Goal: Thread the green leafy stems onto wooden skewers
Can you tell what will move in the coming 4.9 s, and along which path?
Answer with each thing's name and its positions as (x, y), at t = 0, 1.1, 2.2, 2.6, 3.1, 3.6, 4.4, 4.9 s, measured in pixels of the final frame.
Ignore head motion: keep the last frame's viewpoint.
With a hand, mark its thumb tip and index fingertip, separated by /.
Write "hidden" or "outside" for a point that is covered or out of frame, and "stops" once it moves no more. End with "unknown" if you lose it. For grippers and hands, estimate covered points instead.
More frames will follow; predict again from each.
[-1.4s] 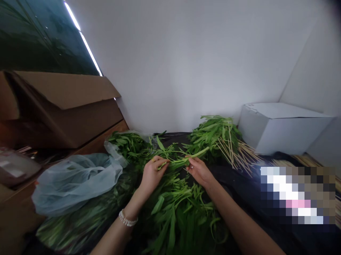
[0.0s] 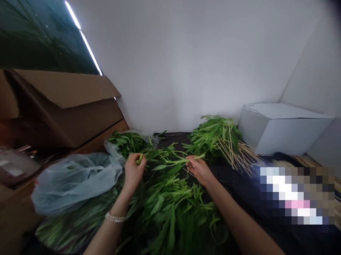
bunch of plucked green leaves: (139, 167) (162, 175) (139, 171) (146, 165) (161, 169) (167, 171) (142, 167) (144, 166)
left hand: (145, 157)/(146, 158) (166, 171)/(171, 167) (141, 151)/(144, 153) (154, 155)/(155, 153) (167, 161)/(168, 161) (172, 165)/(174, 163) (144, 149)/(146, 152) (147, 148)/(145, 146)
right hand: (189, 158)/(187, 158) (183, 164)/(182, 161) (190, 158)/(188, 157) (190, 158)/(188, 157) (188, 159)/(185, 158) (186, 160)/(183, 161) (190, 159)/(189, 158) (183, 164)/(184, 161)

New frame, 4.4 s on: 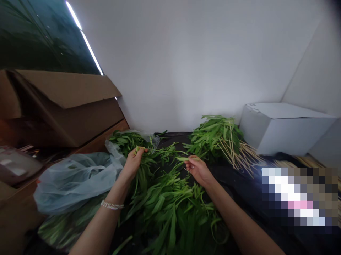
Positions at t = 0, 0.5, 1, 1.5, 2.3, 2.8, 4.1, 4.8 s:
bunch of plucked green leaves: (142, 167) (144, 166) (161, 172) (169, 176) (153, 173) (156, 189) hidden hidden
thick leafy green stem: (188, 159) (186, 162) (183, 166) (179, 168) (185, 161) (186, 161) hidden hidden
left hand: (145, 149)/(147, 152) (148, 148)/(146, 146) (171, 162)/(174, 159) (175, 171)/(176, 168) (163, 156)/(163, 161) unknown
right hand: (190, 159)/(190, 158) (184, 165)/(185, 161) (181, 169)/(179, 166) (180, 170)/(179, 168) (186, 161)/(182, 163) (185, 162)/(182, 160) (195, 170)/(188, 170) (190, 165)/(187, 164)

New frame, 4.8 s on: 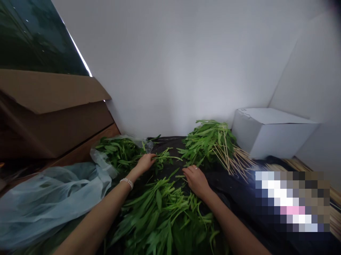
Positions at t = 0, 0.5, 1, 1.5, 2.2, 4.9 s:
slender leafy green stem: (165, 157) (165, 160) (177, 175) (174, 168) (179, 171) hidden
left hand: (156, 160)/(158, 158) (155, 165)/(156, 165) (171, 179)/(171, 181) (128, 182)/(137, 165) (169, 173)/(172, 172) (161, 161)/(159, 163)
right hand: (185, 173)/(182, 171) (185, 174)/(180, 174) (184, 166)/(181, 171) (188, 166)/(188, 164) (185, 169)/(183, 167) (185, 169)/(182, 168)

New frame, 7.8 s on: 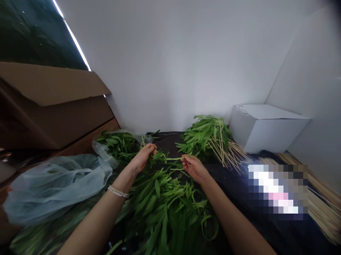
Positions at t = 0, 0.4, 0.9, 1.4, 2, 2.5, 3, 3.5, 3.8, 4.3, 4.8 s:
thin leafy green stem: (175, 159) (176, 160) (178, 160) (185, 157) (176, 164) (169, 168) hidden hidden hidden hidden hidden
curved leafy green stem: hidden hidden hidden hidden (157, 153) (157, 153) (157, 153) (157, 153) (159, 144) (179, 162) (178, 159)
left hand: (155, 146)/(156, 149) (167, 149)/(168, 151) (175, 162)/(177, 164) (156, 151)/(156, 155) (170, 167)/(171, 166) (163, 171)/(162, 173) (137, 181)/(140, 181) (153, 152)/(157, 152) (157, 148)/(156, 151) (170, 169)/(168, 174) (146, 146)/(149, 144)
right hand: (186, 157)/(184, 157) (182, 160)/(180, 158) (180, 160)/(179, 159) (184, 157)/(183, 156) (180, 163)/(179, 162) (175, 169)/(174, 167) (180, 163)/(177, 163) (179, 162)/(177, 163) (178, 161)/(176, 163) (182, 161)/(180, 158) (187, 155)/(187, 156)

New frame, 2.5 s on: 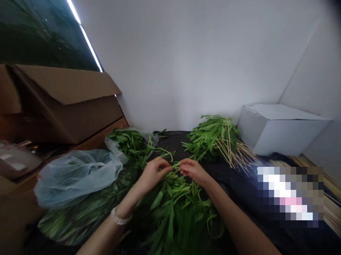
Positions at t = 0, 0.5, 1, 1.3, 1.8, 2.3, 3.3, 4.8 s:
curved leafy green stem: (163, 151) (163, 151) (163, 151) (166, 142) (185, 159) (185, 156) (179, 159) (188, 157)
left hand: (170, 167)/(169, 169) (145, 175)/(148, 176) (160, 150)/(163, 149) (163, 146)/(163, 149) (177, 166)/(174, 170) (154, 143)/(156, 141) (167, 158)/(169, 160) (161, 148)/(163, 151)
right hand: (182, 166)/(180, 164) (186, 160)/(184, 161) (185, 159)/(183, 161) (184, 159)/(182, 161) (189, 159)/(187, 156) (194, 153)/(193, 154) (187, 159)/(186, 158) (187, 159)/(185, 157)

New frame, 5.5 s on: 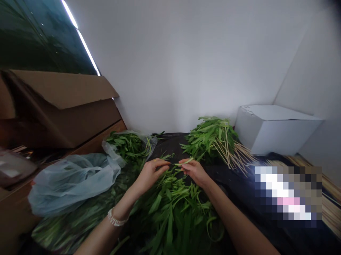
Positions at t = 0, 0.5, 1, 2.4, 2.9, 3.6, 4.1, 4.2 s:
curved leafy green stem: (182, 163) (162, 167) (122, 247) hidden hidden hidden hidden hidden
left hand: (169, 168)/(172, 166) (153, 169)/(155, 170) (130, 192)/(128, 196) (169, 174)/(178, 170) (150, 167)/(155, 152) (162, 167)/(164, 166) (160, 166)/(163, 167) (158, 164)/(161, 165)
right hand: (182, 165)/(180, 163) (180, 169)/(178, 165) (180, 167)/(179, 166) (189, 156)/(186, 156) (187, 158)/(187, 159) stops

